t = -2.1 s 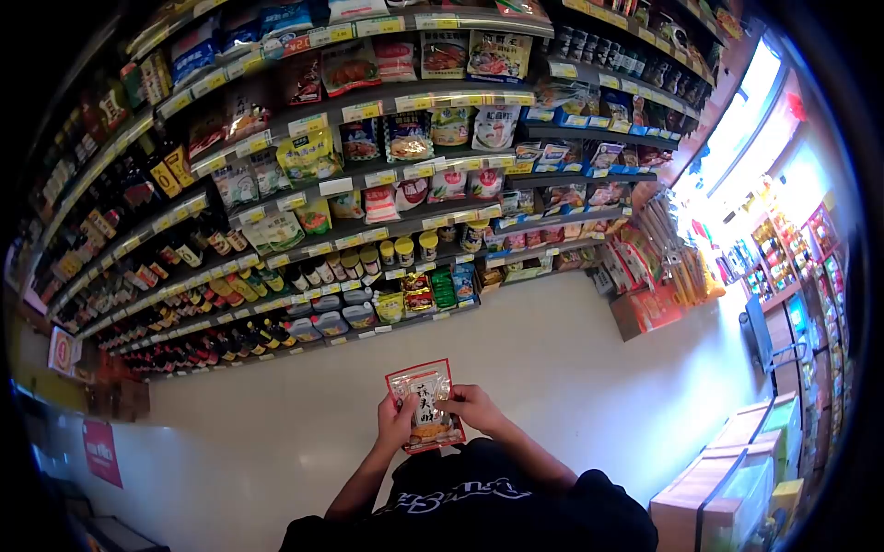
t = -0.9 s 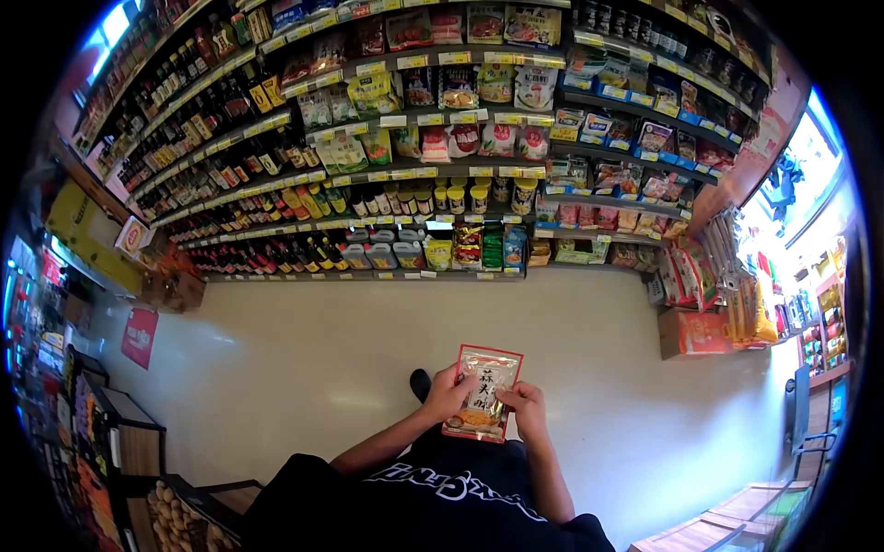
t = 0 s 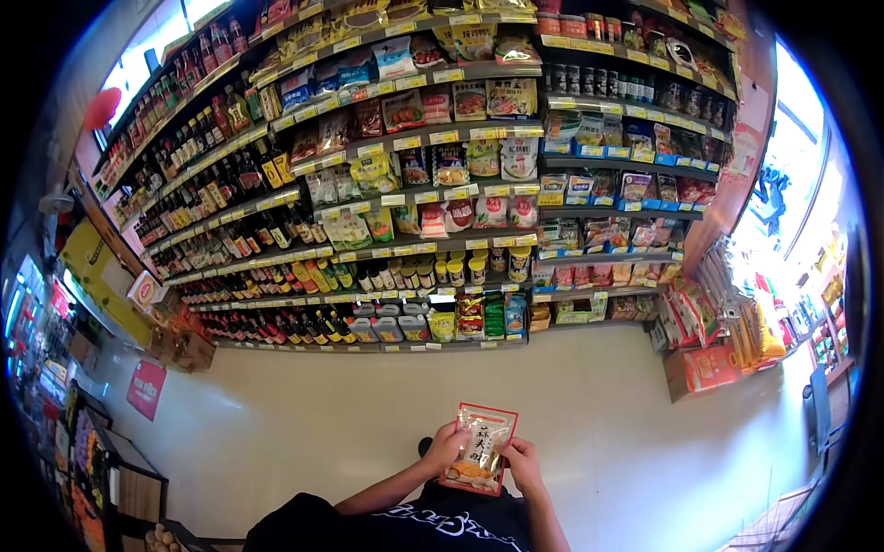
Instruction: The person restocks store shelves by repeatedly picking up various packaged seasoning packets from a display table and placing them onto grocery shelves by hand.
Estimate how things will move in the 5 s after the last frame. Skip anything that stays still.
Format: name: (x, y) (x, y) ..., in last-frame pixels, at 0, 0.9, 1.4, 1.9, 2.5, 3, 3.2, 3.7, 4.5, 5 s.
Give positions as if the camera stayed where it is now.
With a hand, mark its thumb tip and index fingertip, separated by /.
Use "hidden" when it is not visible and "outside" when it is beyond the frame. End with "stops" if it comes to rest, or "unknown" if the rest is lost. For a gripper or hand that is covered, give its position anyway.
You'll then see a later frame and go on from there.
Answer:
red-bordered fried garlic packet: (478, 448) (470, 439) (388, 343) (319, 219) (310, 136) (314, 137) (310, 135) hidden hidden hidden
left hand: (468, 432)/(476, 431) (461, 427)/(468, 419) (375, 342)/(381, 337) (314, 241)/(313, 233) (305, 147)/(301, 138) (306, 146)/(305, 140) (303, 144)/(299, 137) (387, 280)/(402, 273) (606, 517)/(615, 520) outside
right hand: (500, 447)/(497, 452) (491, 435)/(487, 439) (405, 335)/(405, 340) (331, 241)/(336, 227) (319, 145)/(325, 129) (321, 142)/(325, 132) (326, 153)/(330, 143) (379, 292)/(403, 295) (605, 509)/(610, 513) outside

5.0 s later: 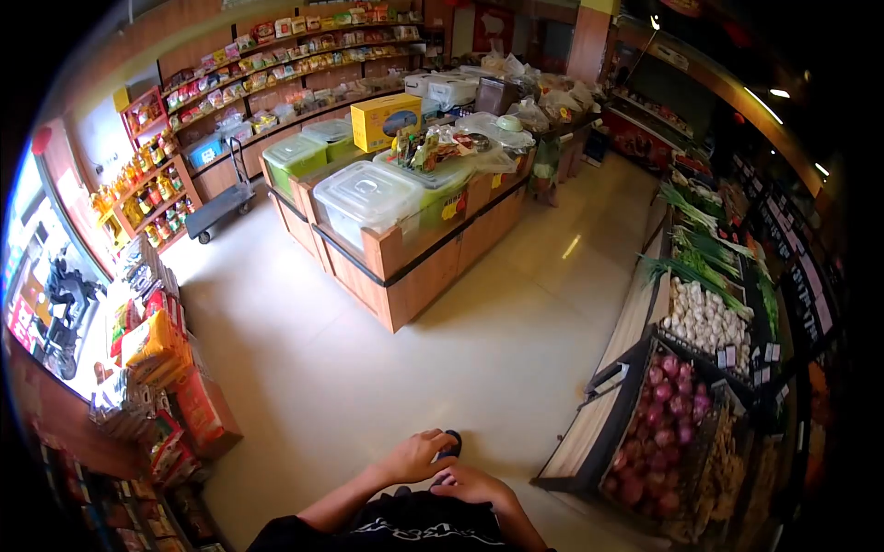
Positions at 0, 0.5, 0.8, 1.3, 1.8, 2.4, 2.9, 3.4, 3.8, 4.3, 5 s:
yellow seasoning packet with meat picture: hidden hidden hidden (425, 141) (426, 151) (439, 171) (394, 226) (354, 403) (401, 550) outside hidden
left hand: (453, 461)/(453, 446) (444, 283)/(439, 279) (437, 219)/(432, 215) (428, 160)/(416, 158) (424, 160)/(416, 160) (429, 174)/(426, 173) (393, 241)/(389, 244) (369, 433)/(369, 438) (419, 525)/(414, 536) outside unknown
right hand: (436, 490)/(438, 478) (458, 270)/(455, 264) (448, 215)/(449, 213) (438, 159)/(438, 156) (433, 158)/(431, 152) (443, 177)/(441, 174) (401, 232)/(398, 231) (346, 393)/(345, 396) (379, 542)/(379, 537) outside unknown

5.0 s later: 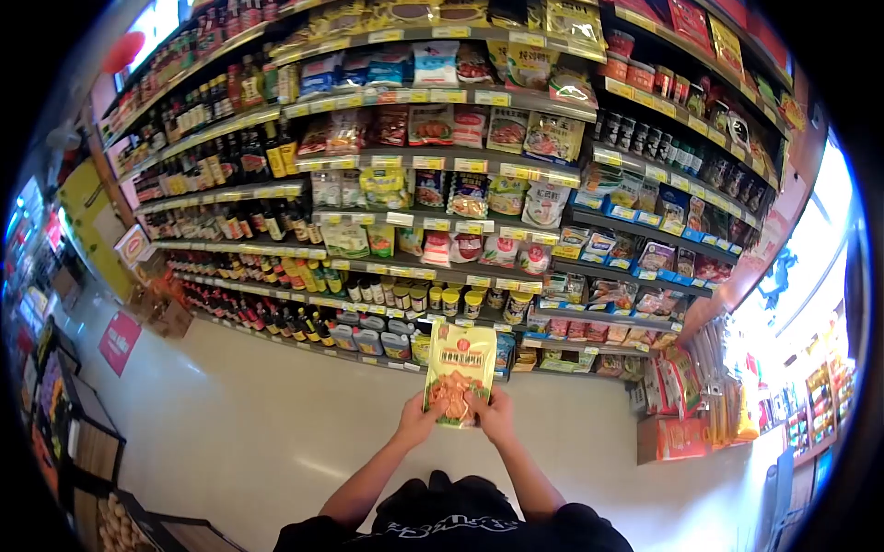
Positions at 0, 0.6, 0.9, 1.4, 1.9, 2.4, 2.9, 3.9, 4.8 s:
yellow seasoning packet with meat picture: (460, 373) (491, 172) (496, 137) (503, 149) (506, 136) stops
left hand: (446, 401)/(446, 391) (473, 191)/(465, 174) (477, 135)/(469, 118) (484, 136)/(479, 130) (488, 135)/(479, 122) (568, 434)/(585, 414) outside unknown
right hand: (469, 396)/(470, 392) (493, 176)/(506, 176) (500, 129)/(507, 130) (505, 130)/(515, 131) (517, 169)/(530, 167) (549, 486)/(558, 493) outside unknown

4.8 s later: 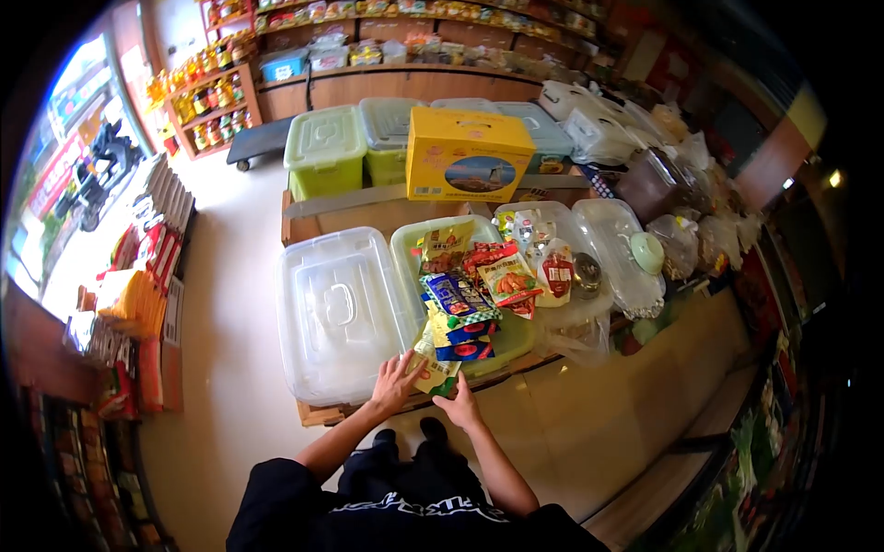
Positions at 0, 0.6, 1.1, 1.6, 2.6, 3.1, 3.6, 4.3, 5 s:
pale green spouted mushroom seasoning pouch: (434, 368) (444, 419) outside hidden hidden hidden hidden hidden hidden
left hand: (413, 389)/(425, 363) (415, 428)/(418, 419) outside outside unknown
right hand: (435, 398)/(461, 368) (439, 421)/(432, 400) outside outside unknown

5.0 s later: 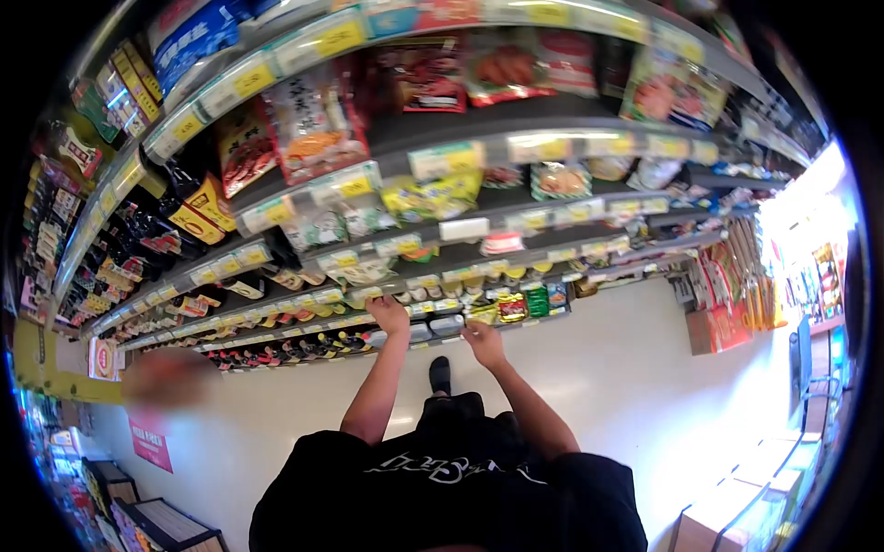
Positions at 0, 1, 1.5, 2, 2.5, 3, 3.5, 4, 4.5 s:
left hand: (386, 296)/(373, 295) (700, 480)/(696, 479) outside outside unknown
right hand: (463, 333)/(468, 323) (694, 537)/(691, 538) outside outside unknown

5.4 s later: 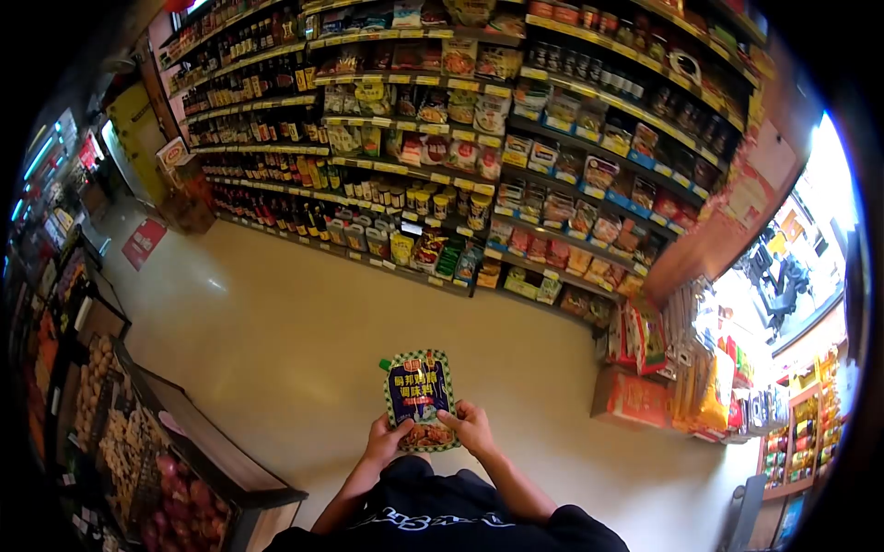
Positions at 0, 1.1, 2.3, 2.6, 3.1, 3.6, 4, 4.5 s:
blue spouted chicken seasoning pouch with checkered border: (420, 400) (420, 133) (395, 103) (395, 104) (395, 99) hidden hidden hidden
left hand: (412, 420)/(411, 410) (413, 139)/(411, 137) (393, 107)/(381, 99) (396, 102)/(391, 96) (404, 110)/(399, 103) (434, 252)/(437, 272) (462, 386)/(455, 398) outside
right hand: (439, 412)/(458, 423) (429, 138)/(431, 136) (397, 108)/(400, 107) (404, 109)/(407, 108) (407, 120)/(412, 117) (425, 253)/(426, 259) (441, 415)/(423, 413) outside

